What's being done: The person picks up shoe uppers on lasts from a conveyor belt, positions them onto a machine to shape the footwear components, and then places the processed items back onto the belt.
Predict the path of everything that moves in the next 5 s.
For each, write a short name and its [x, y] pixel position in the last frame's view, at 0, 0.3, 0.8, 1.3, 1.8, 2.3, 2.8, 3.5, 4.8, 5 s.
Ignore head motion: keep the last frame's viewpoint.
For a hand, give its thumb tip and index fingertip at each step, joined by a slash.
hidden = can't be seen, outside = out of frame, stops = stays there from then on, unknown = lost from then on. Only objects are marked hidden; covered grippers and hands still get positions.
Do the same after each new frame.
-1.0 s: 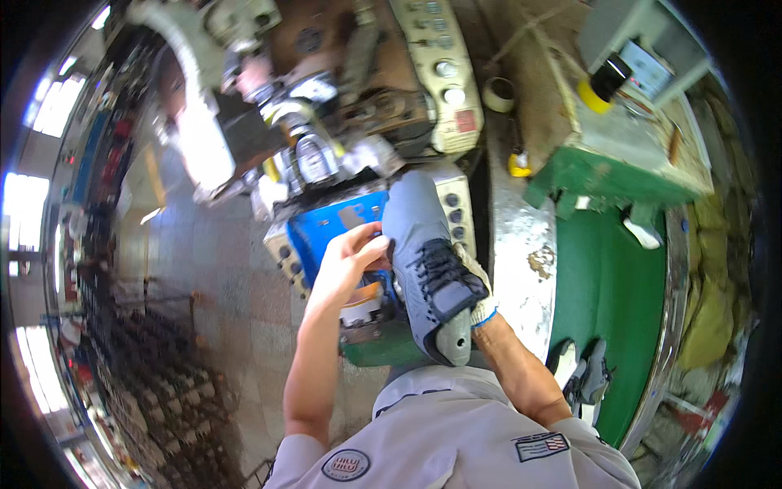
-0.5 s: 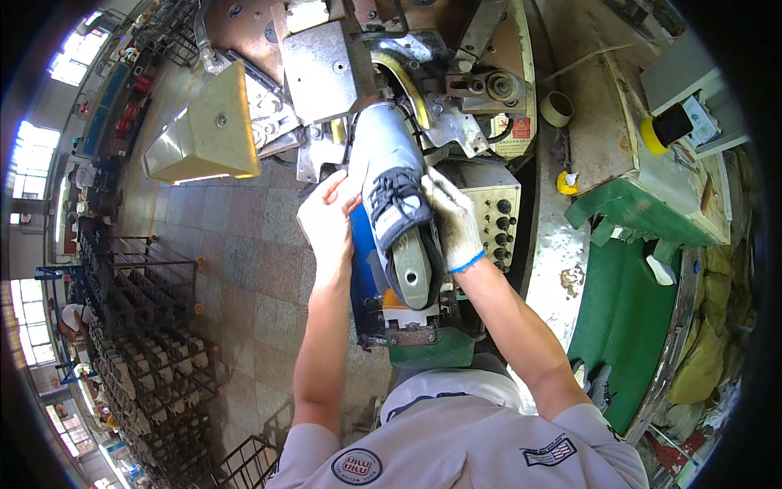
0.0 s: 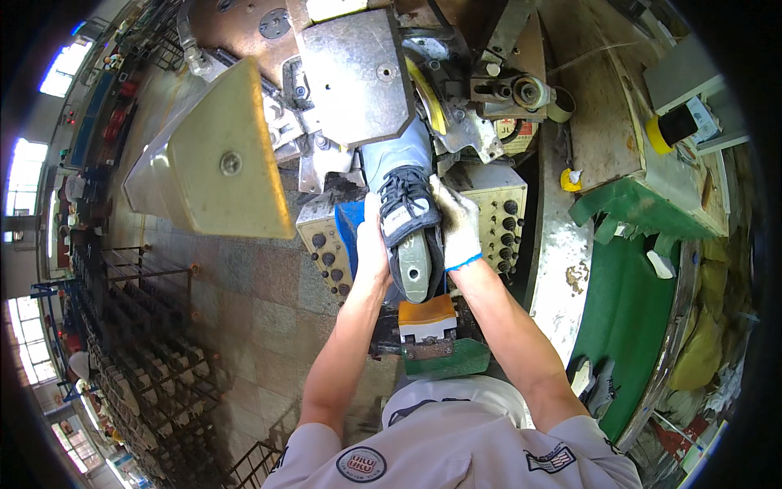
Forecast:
gray laced shoe on last: [404, 205] [408, 207] [408, 222] [408, 222] [408, 222] [373, 223] [411, 251] hidden [366, 277] [372, 282]
gray laced shoe on last: hidden hidden [391, 275] [352, 326] [574, 319] [595, 344] stops
gray laced shoe on last: hidden hidden hidden hidden [649, 250] [608, 236] [575, 291] [409, 209] [403, 208] [408, 216]
left hand: [367, 197]/[398, 194] [371, 203]/[404, 200] [399, 281]/[378, 273] [365, 327]/[338, 298] [410, 261]/[359, 229] [371, 239]/[350, 219] [389, 288]/[372, 245] [368, 201]/[358, 185] [389, 217]/[395, 212] [377, 229]/[394, 227]
right hand: [438, 179]/[423, 180] [436, 180]/[425, 189] [539, 257]/[524, 247] [540, 289]/[519, 277] [607, 303]/[597, 296] [606, 227]/[614, 242] [572, 281]/[550, 271] [442, 187]/[429, 173] [442, 190]/[427, 198] [467, 197]/[447, 200]

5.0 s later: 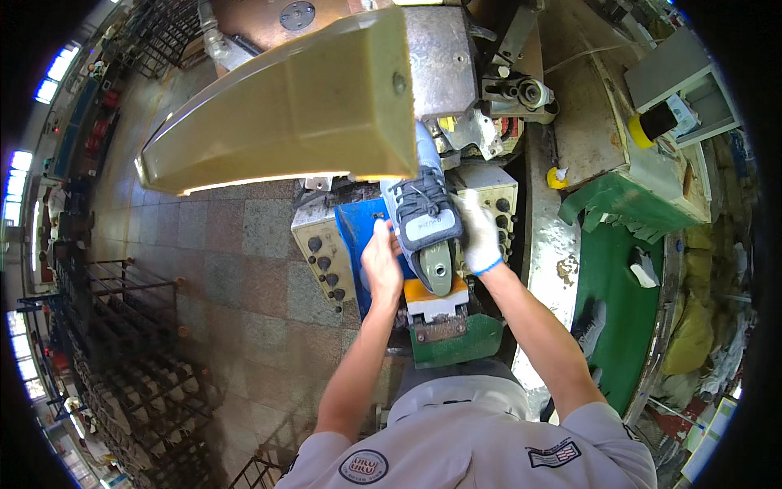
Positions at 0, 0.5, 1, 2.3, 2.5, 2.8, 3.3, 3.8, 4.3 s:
gray laced shoe on last: [375, 282] [381, 290] [540, 319] [595, 374] stops
gray laced shoe on last: [422, 208] [416, 230] [416, 230] [416, 230] hidden hidden hidden hidden [393, 270]
gray laced shoe on last: hidden hidden hidden [539, 277] [484, 264] [426, 233] [398, 202] [405, 206] [414, 195]
left hand: [381, 227]/[395, 226] [403, 310]/[385, 302] [449, 313]/[438, 303] [459, 249]/[439, 231] [477, 231]/[473, 229] [396, 220]/[388, 206] [373, 192]/[400, 193] [375, 197]/[402, 198] [391, 273]/[366, 267]
right hand: [467, 193]/[447, 197] [537, 254]/[519, 243] [552, 262]/[529, 245] [576, 276]/[562, 263] [534, 249]/[514, 239] [476, 210]/[460, 199] [439, 178]/[423, 177] [440, 181]/[429, 199] [527, 233]/[507, 222]

